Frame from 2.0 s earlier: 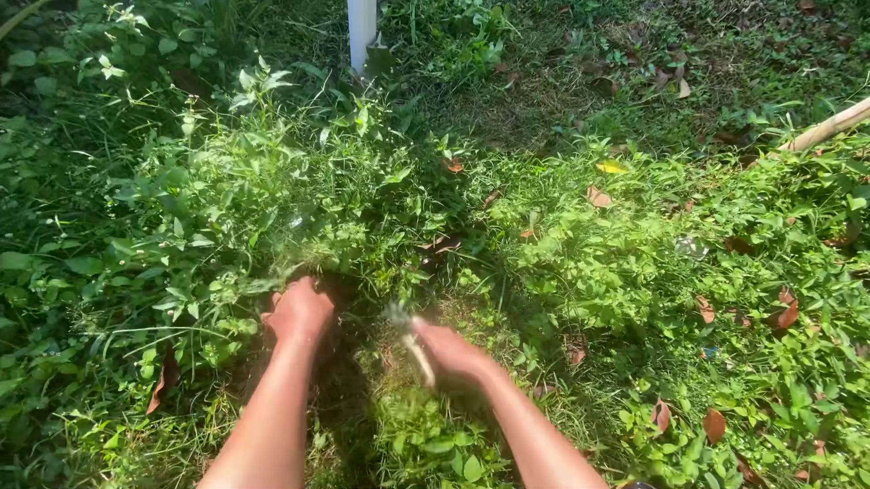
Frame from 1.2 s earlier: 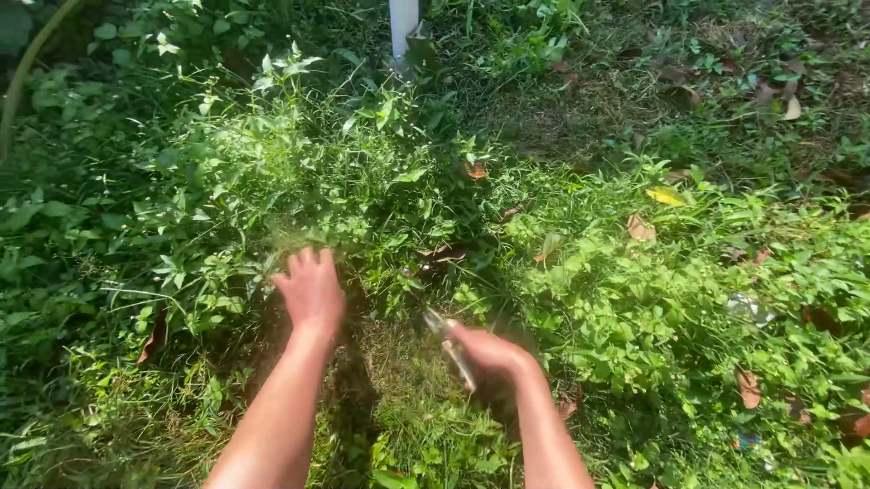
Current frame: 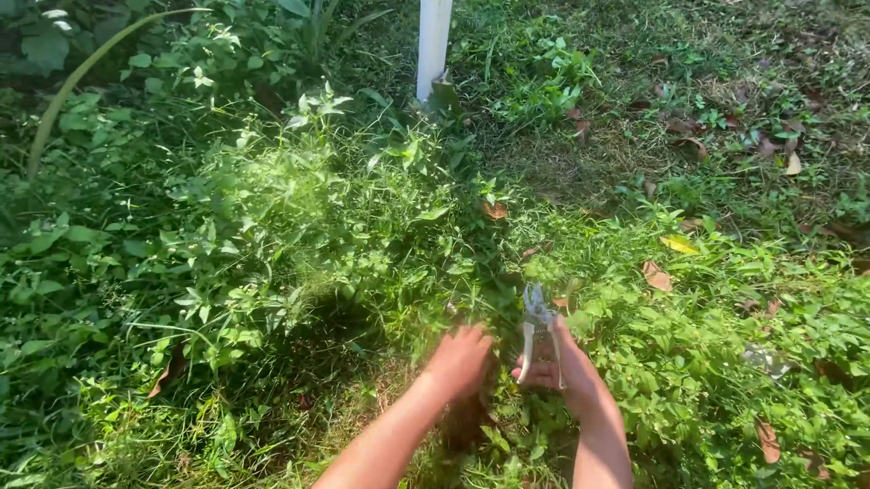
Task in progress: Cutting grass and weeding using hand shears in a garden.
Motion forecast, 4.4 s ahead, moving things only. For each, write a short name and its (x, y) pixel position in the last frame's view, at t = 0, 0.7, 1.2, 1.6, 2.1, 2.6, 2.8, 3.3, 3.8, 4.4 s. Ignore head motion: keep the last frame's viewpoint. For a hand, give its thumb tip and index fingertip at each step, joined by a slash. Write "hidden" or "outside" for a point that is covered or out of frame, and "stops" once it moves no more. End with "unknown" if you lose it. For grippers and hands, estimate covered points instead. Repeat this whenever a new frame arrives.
white-handled pruning shears: (537, 326) (519, 320) (480, 343) (471, 324) (466, 323) (471, 343) (464, 332) (454, 342) (461, 345) (473, 360)
left hand: (475, 371)/(484, 346) (468, 336)/(483, 307) (429, 309)/(430, 312) (431, 304)/(430, 319) (426, 313)/(431, 311) (423, 313)/(427, 313) (426, 310)/(429, 319) (425, 302)/(429, 320) (405, 302)/(407, 322) (333, 323)/(341, 325)
right hand: (559, 320)/(523, 334) (539, 313)/(504, 331) (492, 320)/(479, 350) (473, 304)/(470, 338) (462, 293)/(464, 332) (483, 315)/(472, 357) (470, 303)/(455, 330) (464, 313)/(451, 354) (470, 323)/(464, 368) (483, 339)/(478, 379)

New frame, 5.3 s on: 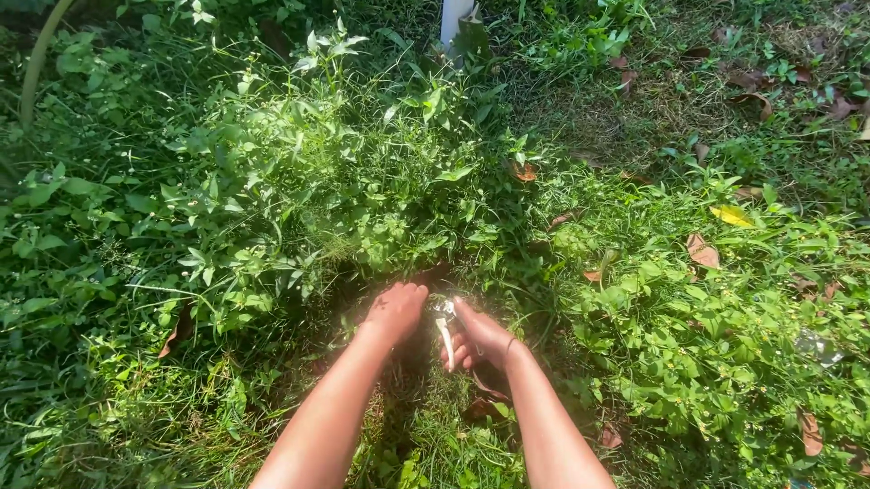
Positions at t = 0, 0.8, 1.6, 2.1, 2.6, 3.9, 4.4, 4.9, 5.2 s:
white-handled pruning shears: (443, 323) (442, 327) (451, 354) (464, 332) (359, 418) (441, 285) (445, 282) (488, 291) (500, 297)
left hand: (411, 303)/(417, 299) (399, 296)/(405, 292) (389, 299)/(398, 301) (358, 291)/(363, 289) (375, 258)/(364, 225) (413, 269)/(417, 257) (406, 262)/(413, 260) (433, 247)/(419, 226) (439, 268)/(416, 255)
right hand: (456, 300)/(441, 342) (457, 310)/(445, 343) (453, 328)/(453, 376) (462, 309)/(466, 347) (375, 418)/(396, 421) (450, 253)/(440, 285) (447, 252)/(445, 296) (491, 264)/(491, 304) (499, 268)/(499, 306)

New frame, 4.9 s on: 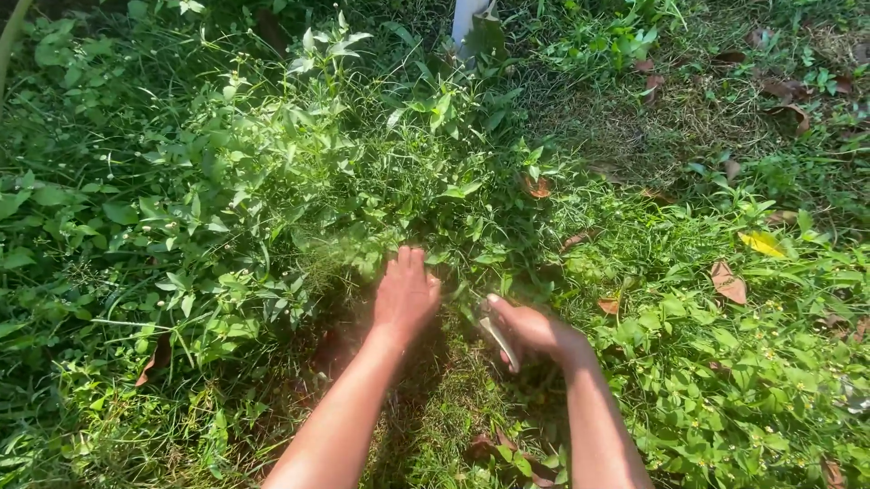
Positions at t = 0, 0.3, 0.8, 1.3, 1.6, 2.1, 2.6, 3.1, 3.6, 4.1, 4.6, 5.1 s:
white-handled pruning shears: (492, 330) (505, 340) (434, 313) (486, 335) (453, 353) (450, 373) (420, 341) (423, 337) (434, 368) (464, 345) (415, 345) (475, 306)
left hand: (432, 278)/(417, 254) (439, 295)/(414, 279) (401, 301)/(406, 302) (435, 306)/(401, 316) (398, 315)/(397, 318) (390, 307)/(389, 297) (387, 302)/(384, 294) (375, 311)/(382, 321) (330, 308)/(328, 305) (377, 334)/(399, 293) (376, 306)/(383, 310) (433, 302)/(431, 289)
right hand: (496, 300)/(495, 344) (505, 308)/(503, 349) (443, 284)/(431, 324) (496, 312)/(489, 355) (462, 325)/(458, 375) (456, 336)/(453, 376) (431, 322)/(423, 359) (429, 304)/(420, 347) (438, 333)/(435, 376) (480, 314)/(464, 359) (419, 324)/(421, 365) (492, 284)/(472, 323)

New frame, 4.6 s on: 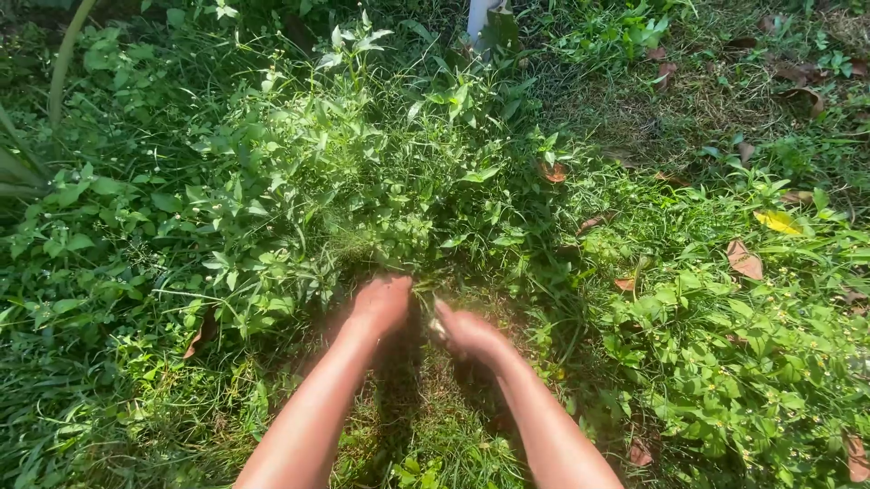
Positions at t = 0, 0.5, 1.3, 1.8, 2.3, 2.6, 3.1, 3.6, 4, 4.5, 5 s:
white-handled pruning shears: (436, 323) (494, 285) (439, 283) (448, 275) (456, 279) (428, 255) (430, 287) (434, 290) (428, 279) (413, 281) (450, 333)
left hand: (399, 287)/(406, 292) (453, 283)/(451, 271) (400, 255)/(399, 248) (388, 258)/(396, 259) (391, 248)/(395, 260) (392, 245)/(396, 256) (391, 263)/(396, 257) (387, 270)/(390, 272) (384, 267)/(387, 262) (373, 267)/(383, 258) (322, 281)/(327, 284)
right hand: (440, 303)/(442, 343) (510, 264)/(491, 302) (442, 252)/(438, 293) (440, 245)/(453, 287) (446, 254)/(457, 288) (426, 234)/(452, 276) (438, 261)/(429, 300) (443, 258)/(435, 300) (434, 253)/(438, 296) (418, 246)/(407, 280) (436, 303)/(449, 344)

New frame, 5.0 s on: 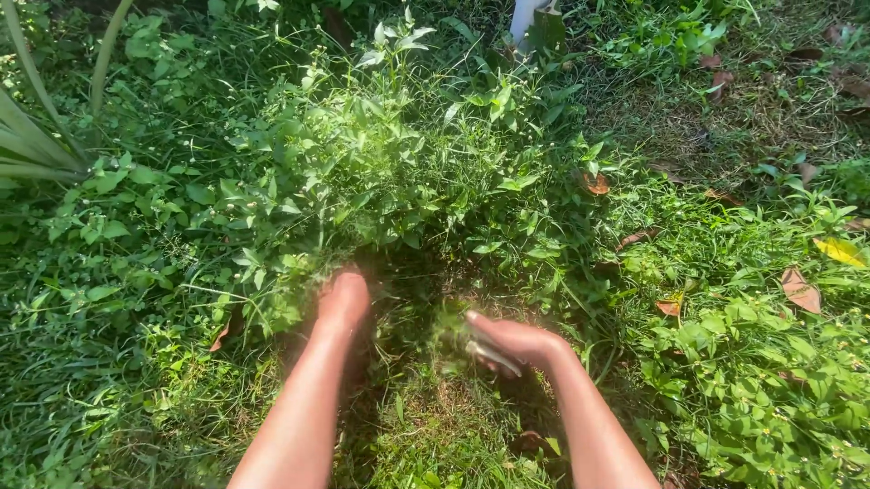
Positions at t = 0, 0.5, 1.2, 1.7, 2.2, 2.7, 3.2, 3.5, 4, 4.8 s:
white-handled pruning shears: (484, 350) (491, 308) (464, 307) (482, 319) (470, 315) (456, 311) (507, 307) (517, 296) (444, 314) (423, 296)
left hand: (354, 287)/(359, 289) (473, 281)/(454, 260) (463, 286)/(466, 284) (470, 283)/(475, 291) (459, 282)/(462, 291) (455, 292)/(454, 281) (413, 291)/(424, 266) (422, 299)/(454, 267) (397, 276)/(396, 269) (383, 264)/(390, 262)
right hand: (471, 319)/(481, 361) (506, 284)/(474, 311) (471, 306)/(455, 327) (498, 292)/(468, 332) (470, 306)/(464, 325) (461, 318)/(452, 324) (506, 314)/(495, 323) (517, 307)/(506, 316) (451, 297)/(445, 316) (427, 264)/(421, 302)

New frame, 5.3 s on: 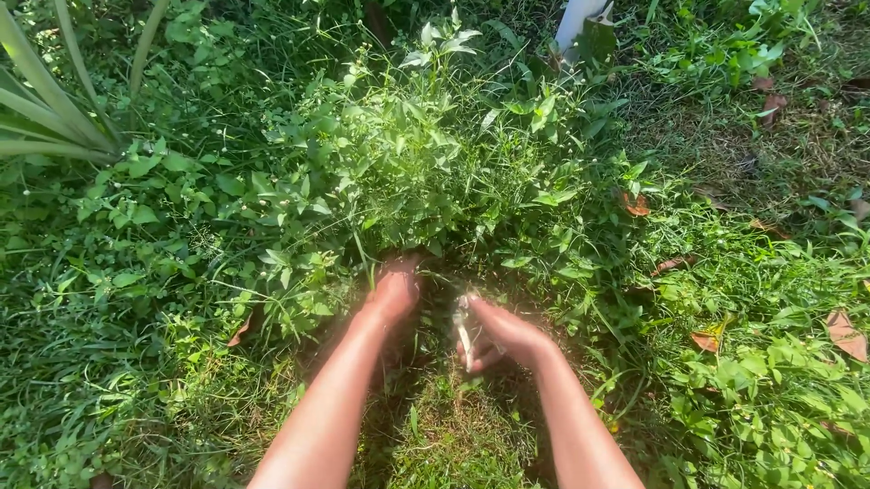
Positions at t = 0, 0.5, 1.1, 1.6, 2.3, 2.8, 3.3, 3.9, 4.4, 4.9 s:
white-handled pruning shears: (464, 326) (466, 347) (469, 406) (519, 328) (461, 316) (448, 272) (434, 322) (481, 327) (509, 291) (346, 378)
left hand: (411, 276)/(415, 266) (399, 283)/(411, 265) (405, 289)/(403, 259) (446, 308)/(458, 280) (400, 298)/(399, 291) (398, 291)/(402, 293) (388, 298)/(397, 303) (393, 289)/(404, 251) (297, 343)/(328, 323) (281, 350)/(268, 317)
right hand: (473, 291)/(458, 330) (473, 306)/(463, 346) (449, 372)/(474, 417) (537, 305)/(512, 341) (460, 305)/(460, 321) (453, 280)/(451, 302) (440, 283)/(433, 329) (497, 305)/(482, 342) (527, 277)/(505, 314) (336, 389)/(350, 395)

